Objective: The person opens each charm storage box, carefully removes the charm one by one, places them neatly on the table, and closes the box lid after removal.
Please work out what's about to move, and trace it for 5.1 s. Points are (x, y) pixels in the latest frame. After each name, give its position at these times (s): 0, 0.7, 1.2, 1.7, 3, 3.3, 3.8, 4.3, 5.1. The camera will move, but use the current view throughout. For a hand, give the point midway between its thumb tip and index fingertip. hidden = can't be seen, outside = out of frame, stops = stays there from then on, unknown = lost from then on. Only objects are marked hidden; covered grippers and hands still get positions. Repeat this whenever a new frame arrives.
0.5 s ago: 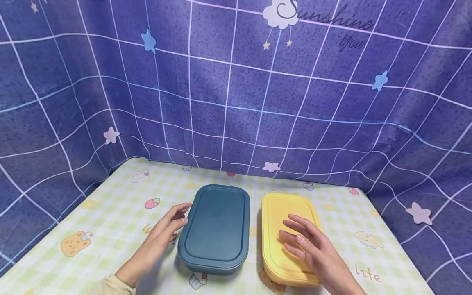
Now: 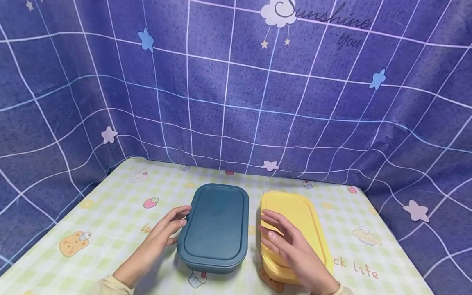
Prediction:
dark teal box lid: (216, 224) (216, 224) (215, 224) (215, 220) (215, 201) (218, 185) (219, 176) (216, 178) (187, 197)
left hand: (184, 211) (185, 215) (185, 217) (183, 213) (167, 193) (166, 192) (165, 197) (164, 199) (151, 207)
right hand: (260, 221) (232, 225) (229, 226) (231, 221) (254, 201) (258, 204) (248, 210) (242, 210) (212, 214)

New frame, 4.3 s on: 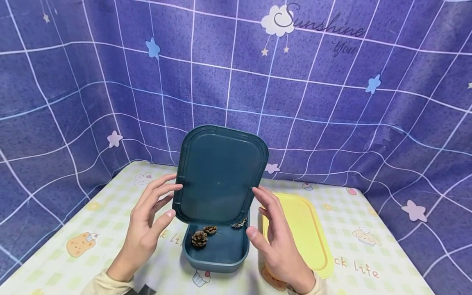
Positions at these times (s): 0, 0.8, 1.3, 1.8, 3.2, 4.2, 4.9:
dark teal box lid: (221, 177) (191, 196) (178, 203) (145, 205) (143, 220) stops
left hand: (171, 198) (158, 206) (145, 208) (117, 204) (113, 209) (264, 230) (270, 237)
right hand: (245, 207) (216, 212) (209, 212) (247, 210) (302, 213) (313, 228) (315, 233)

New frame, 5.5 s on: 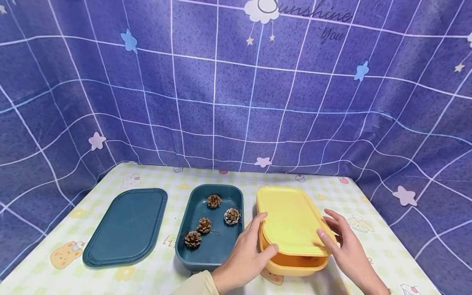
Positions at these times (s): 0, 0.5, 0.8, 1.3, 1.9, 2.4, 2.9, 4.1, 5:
yellow box lid: (291, 220) (296, 212) (298, 204) (296, 183) (295, 196) (304, 222) (346, 219) (351, 237) (343, 237)
left hand: (268, 226) (266, 215) (264, 210) (259, 197) (260, 197) (260, 209) (182, 197) (177, 232) (180, 228)
right hand: (315, 218) (320, 211) (327, 204) (331, 202) (319, 202) (318, 209) (354, 205) (357, 229) (326, 182)

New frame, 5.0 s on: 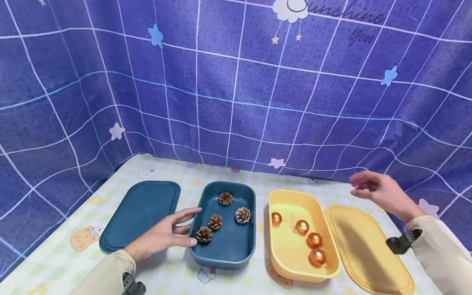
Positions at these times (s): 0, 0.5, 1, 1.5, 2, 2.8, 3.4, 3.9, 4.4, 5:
brown pine cone charm: (215, 222) (215, 222) (215, 222) (215, 222) (214, 221) (218, 214) (215, 235) (202, 276) (198, 290) (195, 289)
right hand: (344, 188) (250, 196) (213, 209) (209, 220) (209, 224) (210, 220) (207, 237) (192, 279) (188, 292) (187, 289)

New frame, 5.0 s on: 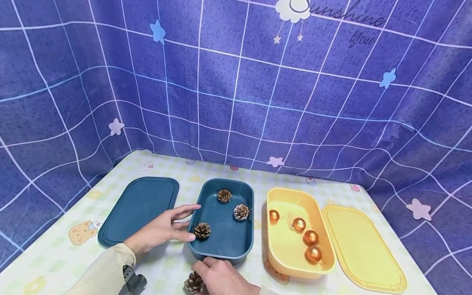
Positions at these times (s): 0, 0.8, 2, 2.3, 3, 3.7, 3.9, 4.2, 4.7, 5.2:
brown pine cone charm: (202, 230) (202, 230) (202, 230) (202, 230) (202, 230) (202, 230) (200, 231) (200, 231) (203, 228) (212, 220)
right hand: (186, 284) (185, 285) (194, 252) (195, 228) (199, 217) (197, 230) (197, 231) (196, 232) (198, 230) (205, 222)

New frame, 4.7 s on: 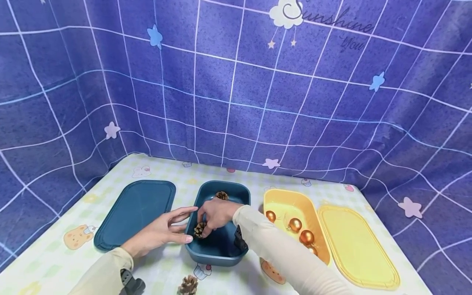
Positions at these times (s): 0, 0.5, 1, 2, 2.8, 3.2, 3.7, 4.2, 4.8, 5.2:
brown pine cone charm: (201, 229) (209, 221) (214, 234) (213, 267) (210, 282) (208, 283) (207, 285) stops
right hand: (196, 231) (202, 223) (209, 234) (207, 269) (202, 286) (202, 288) (202, 286) (202, 285) (202, 277) (208, 246)

